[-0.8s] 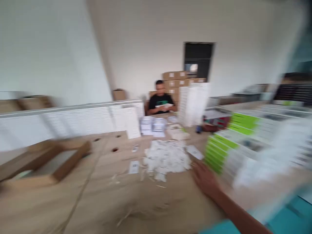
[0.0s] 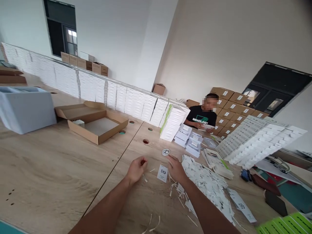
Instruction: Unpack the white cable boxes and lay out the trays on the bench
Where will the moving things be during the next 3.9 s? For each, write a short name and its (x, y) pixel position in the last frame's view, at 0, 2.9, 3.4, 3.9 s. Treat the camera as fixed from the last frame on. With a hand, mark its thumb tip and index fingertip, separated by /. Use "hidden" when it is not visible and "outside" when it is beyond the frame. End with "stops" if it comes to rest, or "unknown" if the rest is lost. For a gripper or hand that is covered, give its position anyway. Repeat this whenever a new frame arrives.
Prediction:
bunch of nested white plastic trays: (24, 91) (18, 85) (18, 68) (63, 92)
left hand: (147, 163)/(147, 165) (16, 104)/(29, 90) (9, 83)/(20, 70) (53, 119)/(77, 110)

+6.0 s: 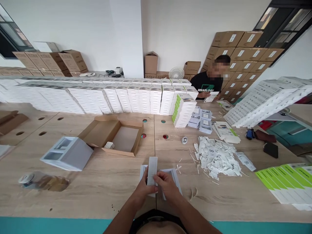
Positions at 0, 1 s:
bunch of nested white plastic trays: (153, 174) (175, 170)
left hand: (160, 189)/(154, 166) (183, 184)/(170, 164)
right hand: (153, 177)/(152, 181) (178, 173)/(176, 176)

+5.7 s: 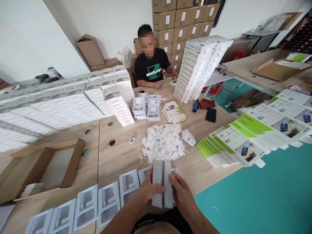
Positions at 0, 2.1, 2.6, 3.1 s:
bunch of nested white plastic trays: (162, 183) (123, 188) (133, 189) (144, 191)
left hand: (161, 188)/(160, 169) (125, 213)/(117, 181) (54, 227)/(45, 222) (84, 220)/(80, 204)

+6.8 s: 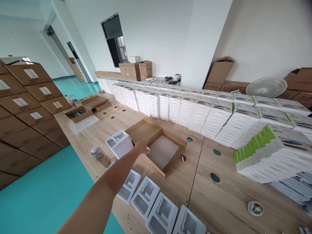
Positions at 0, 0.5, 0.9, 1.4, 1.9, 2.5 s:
small white charger plug: (147, 150) (156, 160) (168, 172) outside (99, 174) (101, 172)
small white charger plug: (148, 151) (158, 162) (170, 174) (156, 220) (125, 178) hidden
left hand: (149, 149)/(147, 144) (152, 152)/(150, 150) (162, 178)/(165, 167) outside/(134, 213) (106, 176)/(106, 176) (105, 180)/(106, 171)

